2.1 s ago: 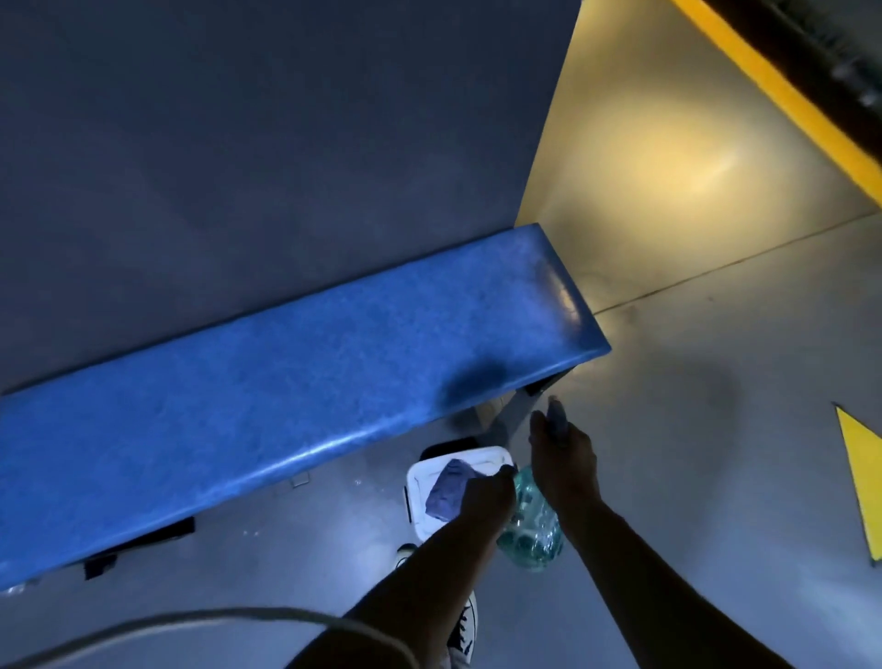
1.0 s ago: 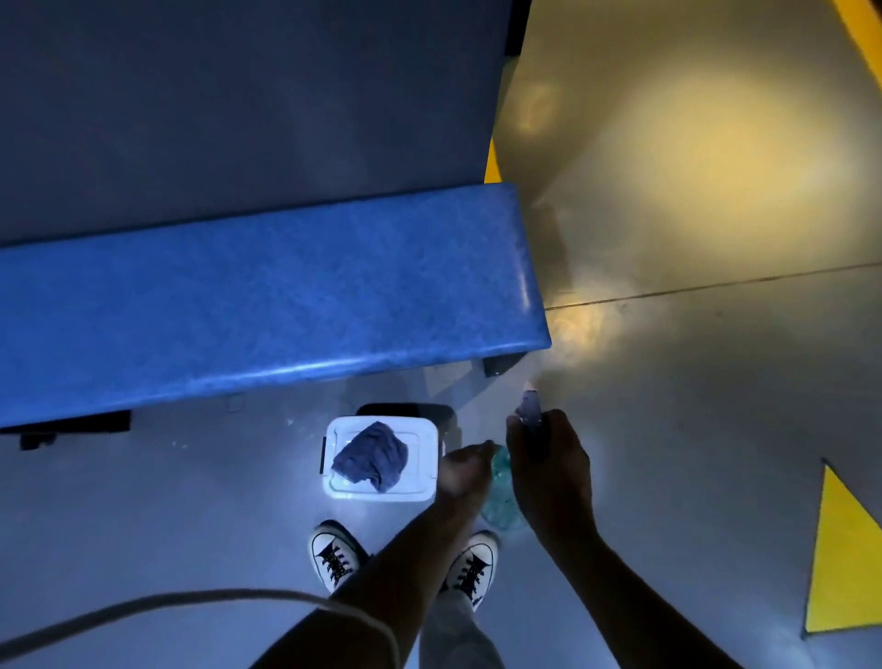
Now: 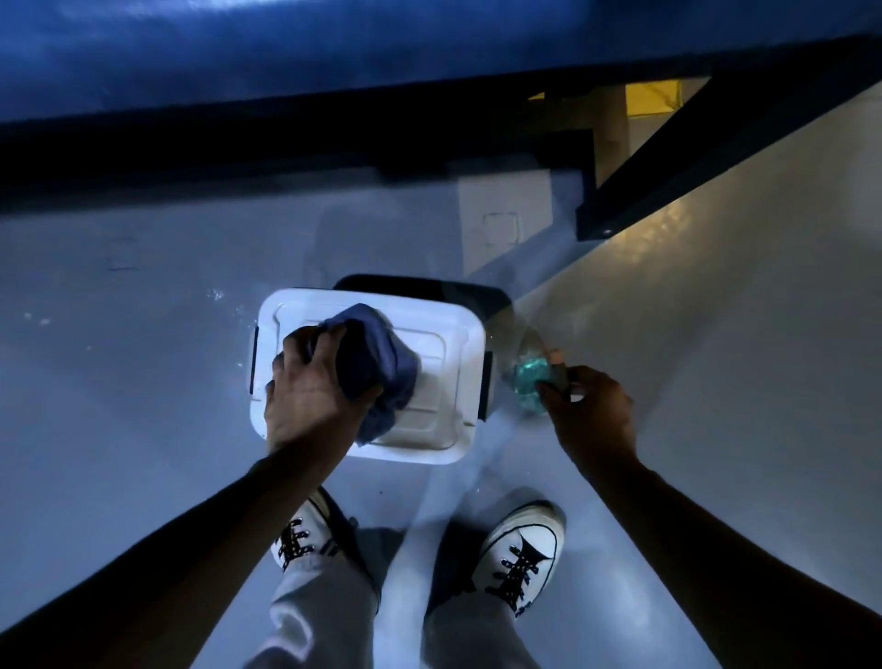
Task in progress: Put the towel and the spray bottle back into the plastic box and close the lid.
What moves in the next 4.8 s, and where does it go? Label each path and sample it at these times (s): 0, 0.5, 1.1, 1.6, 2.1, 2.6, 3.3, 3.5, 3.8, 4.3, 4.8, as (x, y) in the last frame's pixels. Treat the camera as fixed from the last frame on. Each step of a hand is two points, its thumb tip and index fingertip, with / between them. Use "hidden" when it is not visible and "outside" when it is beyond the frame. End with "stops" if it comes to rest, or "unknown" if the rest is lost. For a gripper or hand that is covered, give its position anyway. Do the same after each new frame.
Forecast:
green spray bottle: (539, 379) (546, 389) (550, 390) (550, 390) (550, 390) (550, 390) (550, 390) (550, 390) (550, 390) (546, 410) (512, 448)
blue towel: (372, 366) (372, 422) (373, 492) (366, 488) (366, 488) (366, 488) (366, 488) (366, 488) (362, 472) (380, 480) (340, 432)
white plastic box lid: (372, 377) (372, 377) (372, 377) (381, 370) (379, 373) (398, 506) (533, 498) stops
left hand: (382, 390)/(346, 330) (354, 441)/(347, 412) (361, 519)/(348, 469) (271, 395)/(258, 361) (277, 380)/(253, 372) (274, 545)/(272, 516) (467, 525)/(458, 506) (454, 528)/(454, 509) (408, 508)/(387, 454) (367, 503)/(376, 473) (303, 449)/(304, 411)
right hand: (544, 386)/(551, 387) (544, 400)/(565, 378) (459, 405)/(471, 386) (452, 397)/(470, 381) (457, 398)/(470, 378) (498, 528)/(494, 516) (615, 520)/(608, 524) (601, 510)/(612, 492) (528, 448)/(571, 393) (511, 437)/(556, 389) (467, 491)/(515, 437)

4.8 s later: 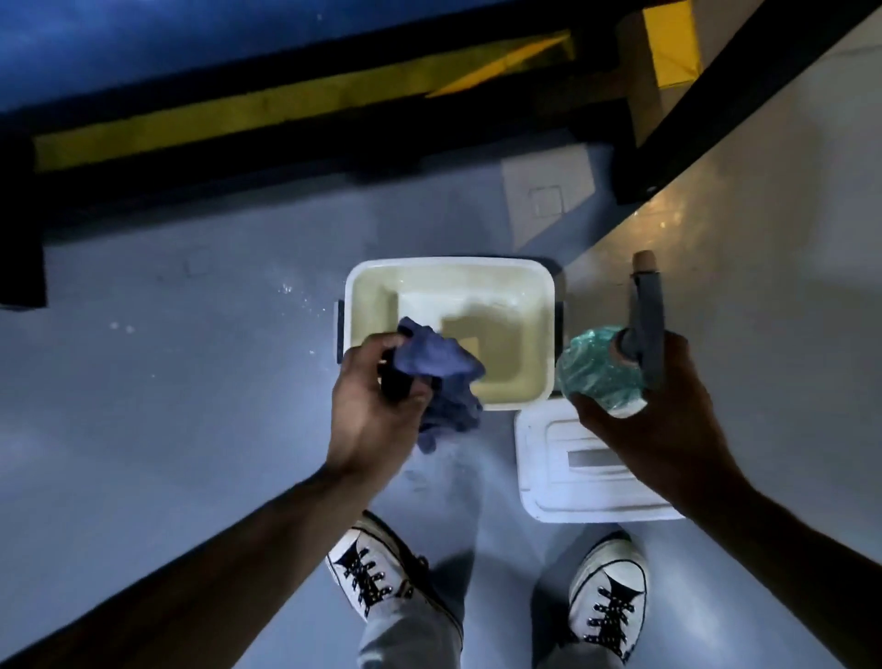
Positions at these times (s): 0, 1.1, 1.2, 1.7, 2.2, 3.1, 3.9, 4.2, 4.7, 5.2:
green spray bottle: (609, 363) (454, 338) (455, 335) (460, 326) (460, 326) (460, 326) hidden hidden hidden hidden
blue towel: (436, 375) (420, 332) (420, 332) (420, 332) (420, 332) (420, 332) hidden hidden hidden hidden
white plastic box lid: (593, 462) (593, 462) (593, 462) (593, 462) (602, 457) (502, 398) (452, 336) (453, 338) (449, 332) (450, 330)
left hand: (414, 381)/(414, 344) (395, 365)/(402, 367) (395, 364)/(401, 369) (504, 467)/(504, 454) (527, 466)/(513, 450) (389, 396)/(382, 392) (355, 329)/(350, 320) (361, 329)/(325, 312) (349, 328)/(344, 336) (354, 329)/(346, 338)
right hand: (574, 402)/(617, 343) (459, 369)/(462, 310) (459, 357)/(468, 309) (677, 456)/(677, 454) (673, 449)/(683, 456) (616, 380)/(632, 371) (533, 323)/(559, 322) (530, 325)/(579, 314) (551, 321)/(547, 328) (535, 326)/(546, 326)

